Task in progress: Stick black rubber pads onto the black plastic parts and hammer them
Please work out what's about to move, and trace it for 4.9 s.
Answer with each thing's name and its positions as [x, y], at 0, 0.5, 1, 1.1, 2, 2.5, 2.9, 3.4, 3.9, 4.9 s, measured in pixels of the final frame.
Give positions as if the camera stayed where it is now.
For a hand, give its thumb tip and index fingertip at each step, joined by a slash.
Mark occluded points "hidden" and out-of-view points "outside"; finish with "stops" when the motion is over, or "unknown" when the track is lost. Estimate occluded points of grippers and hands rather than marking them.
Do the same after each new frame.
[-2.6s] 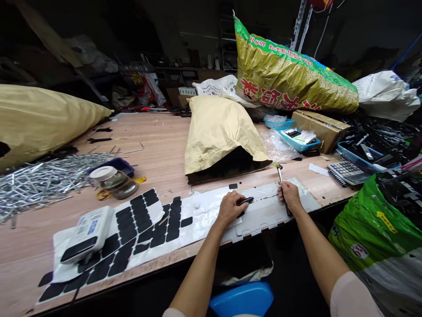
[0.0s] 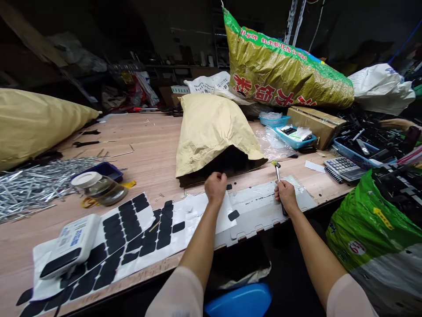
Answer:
small hammer: [279, 182] [280, 182] [280, 181] [279, 181] [250, 199] [268, 187] [269, 185] [268, 184] [267, 183] [262, 186]
black plastic part: hidden [217, 183] [238, 199] [238, 198] [234, 196] [238, 197] [246, 258] hidden hidden hidden
left hand: [226, 176]/[224, 177] [220, 186]/[216, 188] [238, 201]/[238, 197] [238, 201]/[239, 197] [239, 200]/[238, 197] [239, 200]/[238, 198] [244, 258]/[246, 247] [247, 266]/[249, 255] [217, 173]/[214, 173] [240, 196]/[240, 193]
right hand: [276, 181]/[275, 185] [277, 181]/[276, 184] [277, 181]/[276, 184] [277, 181]/[277, 185] [260, 211]/[255, 203] [263, 186]/[265, 190] [264, 185]/[266, 189] [264, 185]/[266, 189] [264, 185]/[266, 190] [264, 191]/[263, 197]

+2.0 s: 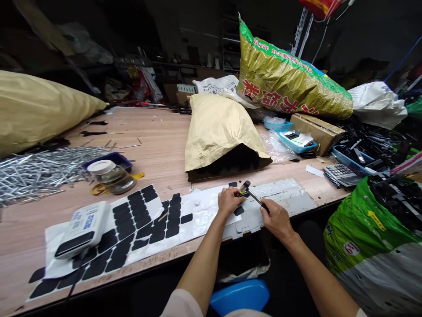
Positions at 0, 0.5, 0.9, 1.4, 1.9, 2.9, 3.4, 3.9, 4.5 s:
small hammer: [255, 197] [272, 187] [272, 186] [271, 185] [271, 184] [267, 185] [260, 195] [263, 188] [275, 186]
black plastic part: [239, 194] [243, 195] [251, 250] hidden hidden hidden hidden hidden hidden
black plastic part: hidden hidden hidden hidden hidden [246, 191] [243, 193] [246, 191] [256, 218]
left hand: [244, 198]/[243, 195] [244, 198]/[243, 196] [250, 250]/[252, 240] [248, 262]/[250, 252] [224, 171]/[221, 171] [244, 194]/[245, 192] [245, 194]/[245, 192] [245, 194]/[245, 192] [252, 225]/[253, 219]
right hand: [264, 209]/[259, 201] [268, 186]/[269, 190] [268, 185]/[269, 189] [268, 185]/[270, 190] [268, 185]/[269, 190] [269, 190]/[267, 196] [267, 201]/[262, 201] [266, 193]/[264, 197] [274, 185]/[273, 187]

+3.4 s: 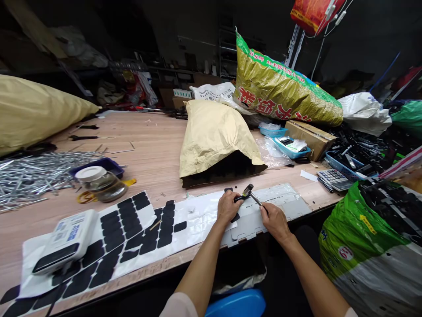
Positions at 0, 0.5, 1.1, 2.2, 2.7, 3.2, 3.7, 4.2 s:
small hammer: [256, 201] [259, 193] [271, 190] [270, 189] [270, 190] [272, 190] [261, 203] [258, 205]
black plastic part: [239, 198] [242, 197] [252, 224] hidden hidden hidden hidden hidden
black plastic part: hidden hidden hidden hidden [236, 189] [245, 203] stops
left hand: [241, 200]/[241, 197] [241, 200]/[241, 197] [248, 231]/[249, 225] [220, 171]/[213, 175] [235, 194]/[233, 192] [242, 206]/[242, 203] stops
right hand: [263, 207]/[258, 206] [262, 199]/[260, 202] [270, 190]/[269, 192] [270, 191]/[267, 193] [270, 192]/[268, 193] [271, 193]/[269, 196] [267, 210]/[263, 209] [263, 210]/[260, 208]

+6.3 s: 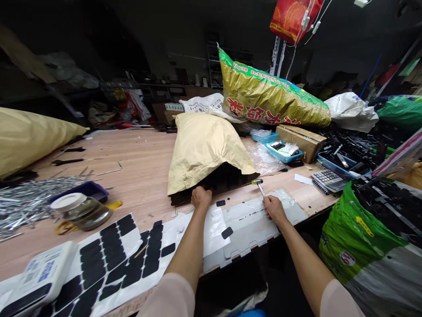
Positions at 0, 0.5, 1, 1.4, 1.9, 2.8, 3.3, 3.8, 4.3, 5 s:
small hammer: [263, 195] [263, 200] [250, 215] [245, 218] [269, 196] [269, 196] [269, 195] [269, 195] [254, 213] [244, 220]
left hand: [211, 188]/[208, 191] [236, 217]/[237, 208] [236, 215]/[237, 212] [236, 217]/[236, 214] [237, 217]/[237, 213] [223, 205]/[220, 199] [211, 189]/[207, 192] [234, 218]/[236, 213] stops
right hand: [264, 198]/[263, 204] [263, 208]/[263, 210] [254, 226]/[248, 210] [250, 230]/[245, 216] [265, 196]/[267, 200] [266, 197]/[265, 199] [267, 196]/[265, 199] [266, 195]/[265, 199] [257, 223]/[254, 209] [249, 230]/[243, 217]

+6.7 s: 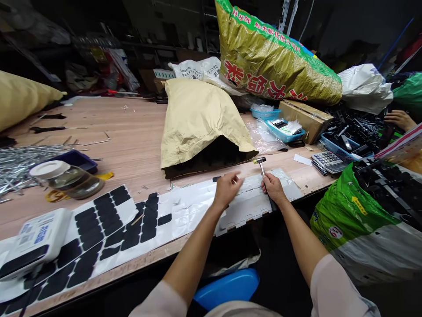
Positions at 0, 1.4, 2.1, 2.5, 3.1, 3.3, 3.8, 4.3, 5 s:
small hammer: [264, 175] [264, 178] [248, 192] [252, 183] [265, 177] [265, 178] [264, 177] [264, 175] [257, 182]
black plastic part: hidden [234, 190] [234, 188] [233, 189] [241, 217] [242, 246] hidden hidden hidden
left hand: [243, 179]/[242, 175] [233, 193]/[234, 186] [234, 192]/[235, 189] [234, 192]/[235, 189] [241, 220]/[244, 215] [237, 250]/[243, 246] [227, 184]/[227, 184] [211, 163]/[208, 168] [231, 191]/[231, 189]
right hand: [263, 176]/[260, 178] [262, 179]/[258, 180] [251, 201]/[247, 192] [254, 189]/[251, 182] [263, 175]/[262, 181] [263, 175]/[262, 182] [263, 176]/[262, 182] [263, 176]/[261, 181] [258, 186]/[255, 182]

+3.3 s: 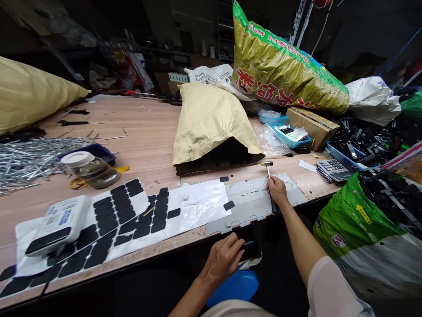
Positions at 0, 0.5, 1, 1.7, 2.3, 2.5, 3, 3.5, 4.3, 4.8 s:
small hammer: [270, 180] [269, 179] [269, 178] [262, 184] [250, 194] [247, 196] [272, 181] stops
left hand: [240, 249]/[246, 245] [234, 184]/[234, 184] [219, 163]/[216, 168] [237, 191]/[236, 189] [237, 191]/[237, 190] [237, 191]/[236, 190] [237, 192]/[237, 190] [232, 247]/[239, 242] [233, 162]/[234, 160] [232, 189]/[237, 190]
right hand: [269, 178]/[267, 184] [269, 179]/[266, 185] [268, 179]/[266, 184] [263, 188]/[260, 185] [254, 202]/[249, 192] [252, 204]/[246, 195] [271, 179]/[270, 185] [270, 180]/[268, 184] stops

